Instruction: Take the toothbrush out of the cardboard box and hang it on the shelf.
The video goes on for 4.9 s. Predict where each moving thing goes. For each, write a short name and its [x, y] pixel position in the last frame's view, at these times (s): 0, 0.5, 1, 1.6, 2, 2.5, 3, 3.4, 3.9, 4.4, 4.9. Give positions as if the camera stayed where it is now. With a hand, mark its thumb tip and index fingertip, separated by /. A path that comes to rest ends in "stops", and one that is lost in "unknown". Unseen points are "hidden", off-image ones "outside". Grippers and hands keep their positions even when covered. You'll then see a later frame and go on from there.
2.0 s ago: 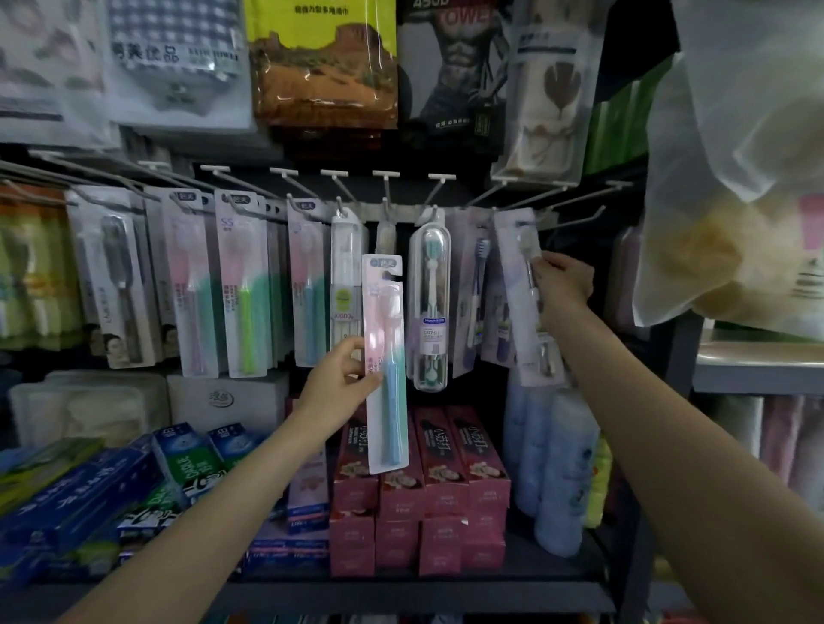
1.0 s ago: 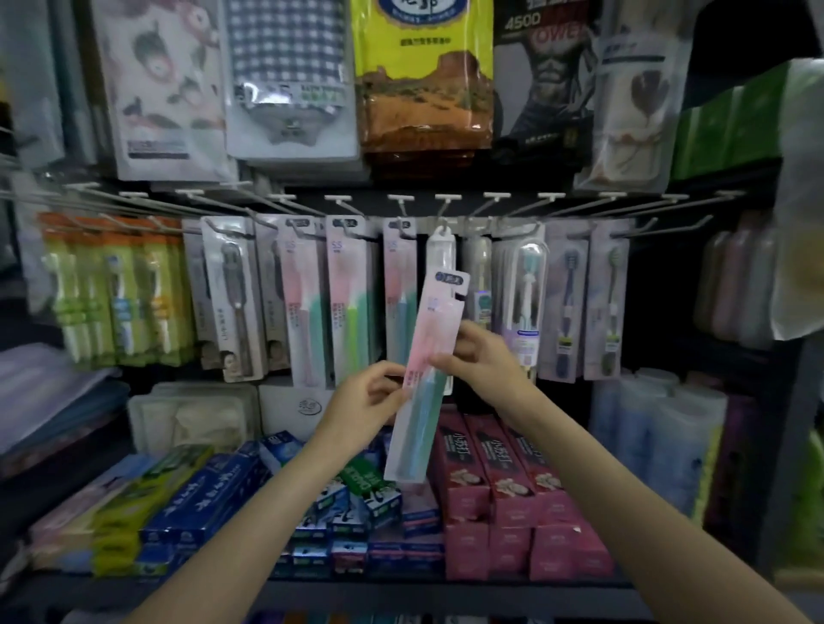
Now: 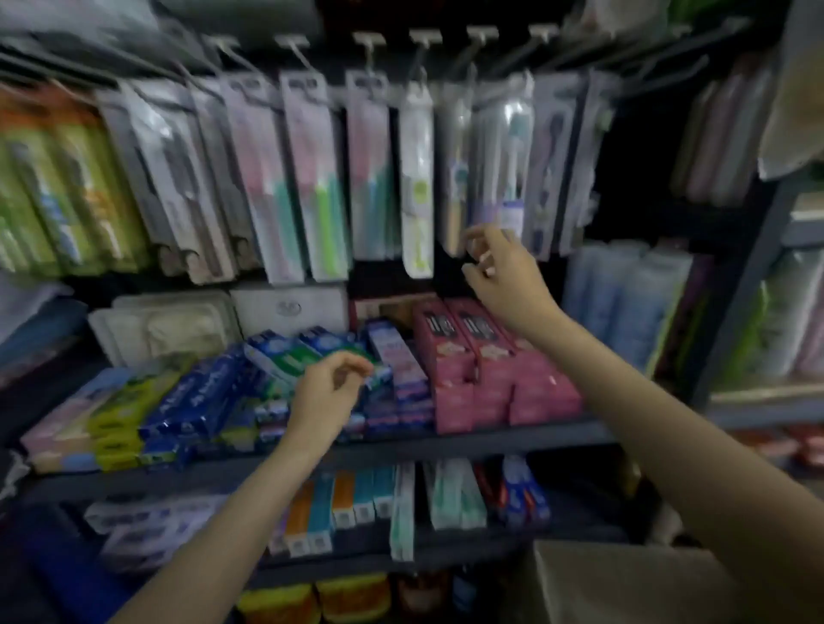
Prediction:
pink toothbrush in slim clear tube: hidden hidden outside outside [594, 611] [581, 469] [503, 302] [399, 274] [355, 303] [400, 343] [564, 304]
toothbrush in clear case with green label: hidden outside outside outside outside [726, 477] [661, 318] [522, 183] [454, 169] [415, 181] [415, 181]
left hand: [356, 372]/[375, 373] [561, 582]/[568, 576] outside/[563, 617] outside outside/[603, 613] [580, 468]/[592, 467] [505, 303]/[498, 285] [401, 267]/[384, 232] [355, 295]/[347, 265] [398, 334]/[385, 299] [518, 329]/[523, 311]
right hand: [467, 263]/[465, 237] outside outside outside outside [687, 437]/[716, 436] [633, 272]/[671, 275] [500, 127]/[508, 115] [433, 119]/[446, 112] [455, 227]/[456, 223] [565, 257]/[574, 258]

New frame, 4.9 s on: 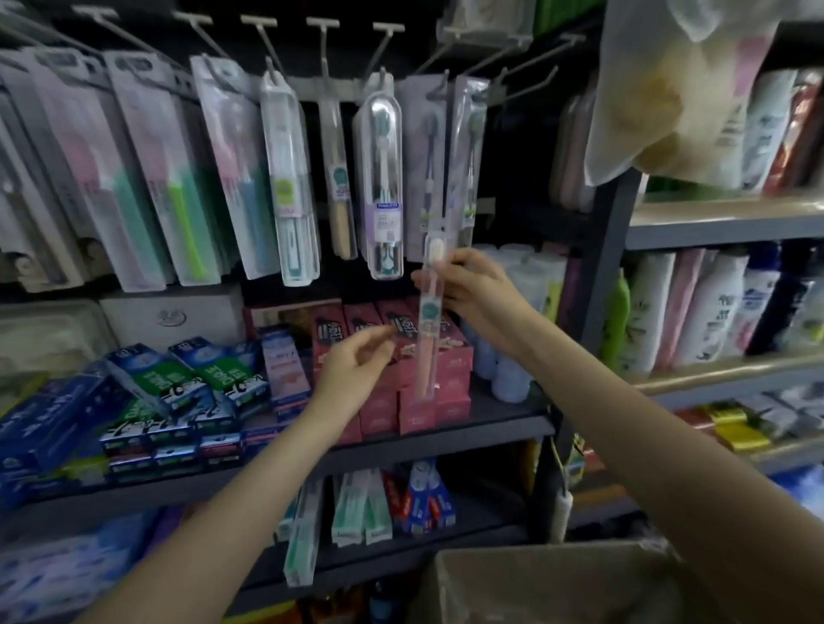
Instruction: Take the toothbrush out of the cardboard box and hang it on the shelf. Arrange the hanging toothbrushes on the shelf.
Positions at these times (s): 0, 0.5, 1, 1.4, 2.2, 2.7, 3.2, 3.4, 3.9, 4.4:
pink toothbrush in slim clear tube: [430, 315] [312, 217] [324, 210] [364, 197] [350, 191] [346, 201] stops
left hand: [391, 341]/[398, 323] [181, 291]/[199, 272] [153, 311]/[170, 296] [196, 308]/[210, 292] [183, 339]/[199, 323] [289, 354]/[307, 340] [469, 601]/[479, 583] outside outside outside
right hand: [430, 269]/[437, 269] [231, 130]/[235, 161] [280, 115]/[272, 135] [313, 112]/[307, 131] [323, 113]/[316, 126] [363, 273]/[371, 282] outside outside outside outside

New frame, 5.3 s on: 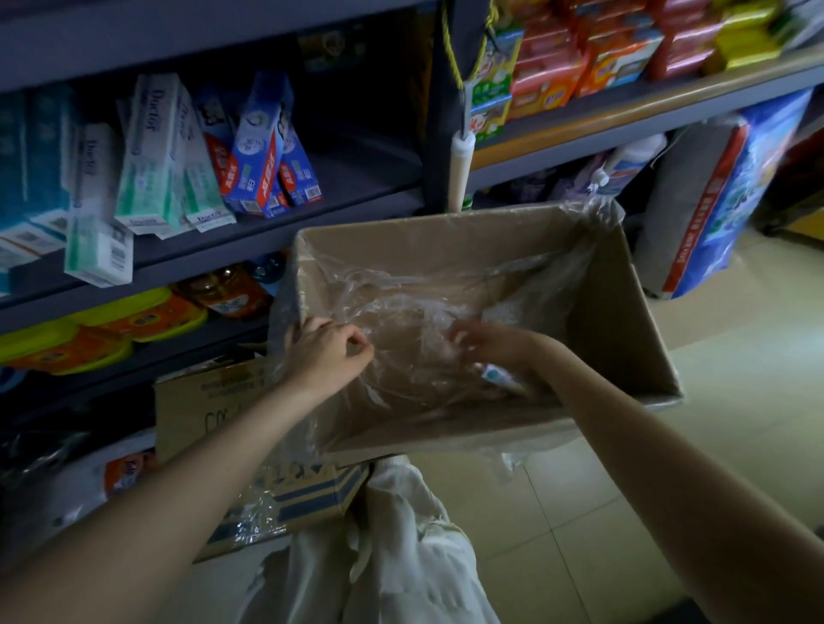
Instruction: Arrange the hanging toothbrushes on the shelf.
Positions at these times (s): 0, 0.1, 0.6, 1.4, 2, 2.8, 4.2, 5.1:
yellow toothbrush in slim clear tube: [496, 374] [468, 354] [44, 231] hidden hidden hidden hidden hidden
left hand: [372, 338]/[369, 337] [372, 331]/[366, 321] [149, 273]/[139, 218] unknown
right hand: [463, 358]/[451, 343] [445, 335]/[435, 313] [74, 67]/outside unknown

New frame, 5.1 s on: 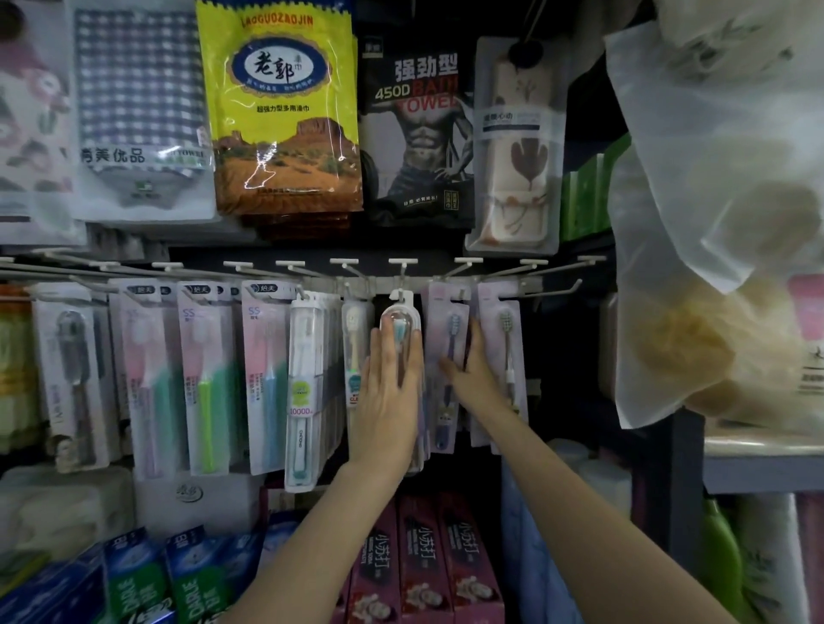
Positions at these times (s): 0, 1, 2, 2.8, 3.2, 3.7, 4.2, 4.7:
blue toothbrush in lilac pack: [447, 367] [452, 375] [457, 388] [459, 371] [452, 378] [435, 362] [428, 358] [426, 355]
teal toothbrush in rounded clear case: [402, 380] [400, 380] [403, 382] [402, 387] [402, 387] [383, 390] [369, 379] [367, 373]
left hand: [394, 409]/[412, 327] [393, 404]/[417, 325] [429, 418]/[424, 393] [487, 412]/[440, 397] [481, 413]/[435, 404] [447, 418]/[405, 369] [429, 414]/[392, 358] [421, 412]/[391, 357]
right hand: [443, 346]/[461, 317] [445, 374]/[463, 326] [440, 459]/[461, 395] [457, 493]/[477, 425] [479, 512]/[477, 431] [487, 437]/[496, 387] [440, 383]/[468, 352] [419, 376]/[463, 346]

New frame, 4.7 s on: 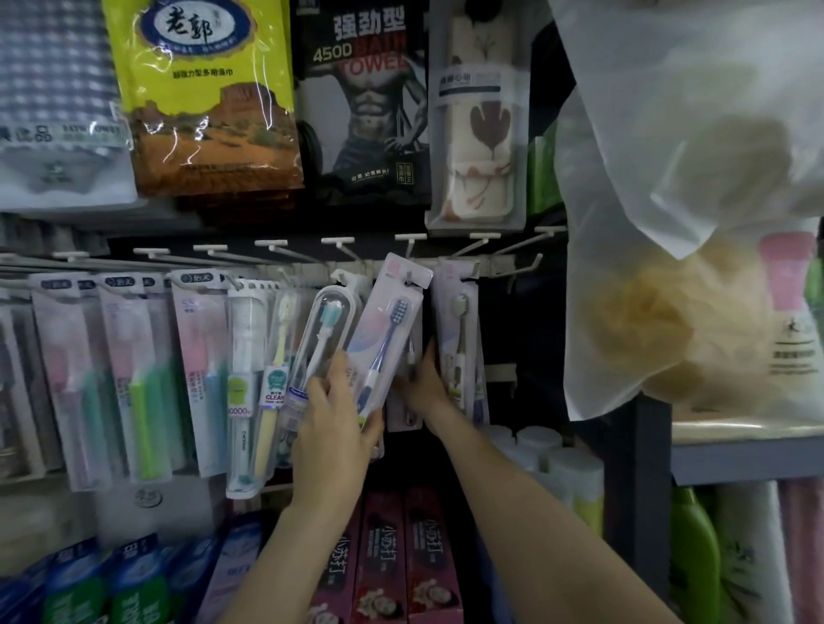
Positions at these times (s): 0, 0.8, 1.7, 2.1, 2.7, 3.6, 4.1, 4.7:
blue toothbrush in lilac pack: [381, 345] [385, 348] [390, 350] [394, 360] [408, 367] stops
teal toothbrush in rounded clear case: [315, 367] [318, 374] [323, 372] [336, 381] [351, 381] stops
gray toothbrush in lilac pack: [409, 367] [421, 386] [412, 398] hidden hidden hidden hidden hidden
left hand: [374, 407]/[339, 348] [384, 409]/[340, 353] [387, 409]/[341, 354] [406, 453]/[350, 386] [403, 575]/[405, 539] [419, 567]/[417, 524] [398, 563]/[401, 521] [397, 565]/[400, 525]
right hand: [381, 367]/[430, 333] [393, 400]/[415, 361] [406, 445]/[416, 406] [425, 519]/[429, 475] [406, 592]/[398, 547] [427, 549]/[440, 506] [417, 523]/[425, 509] [453, 601]/[465, 544]

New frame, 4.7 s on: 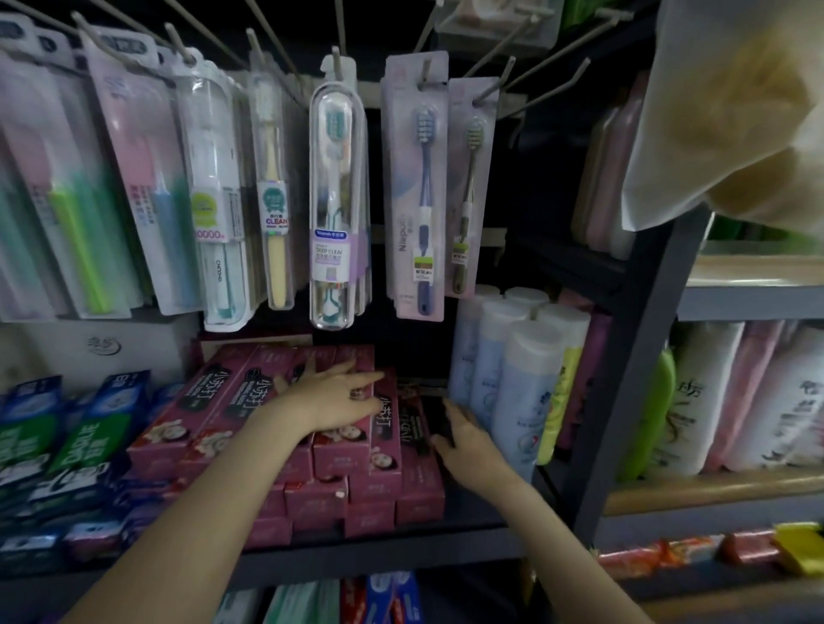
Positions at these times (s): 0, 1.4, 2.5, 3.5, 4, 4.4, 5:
gray toothbrush in lilac pack: hidden hidden [413, 377] [400, 355] [479, 391] [427, 313] [518, 278]
left hand: [384, 399]/[384, 370] [405, 393]/[404, 363] [399, 391]/[405, 370] [387, 381]/[395, 357] [366, 386]/[388, 358] [376, 390]/[387, 344] [369, 222]/[371, 164]
right hand: [431, 431]/[443, 388] [424, 392]/[433, 361] [425, 370]/[423, 354] [401, 379]/[413, 380] [534, 346]/[483, 366] [431, 296]/[439, 265] [520, 228]/[534, 198]

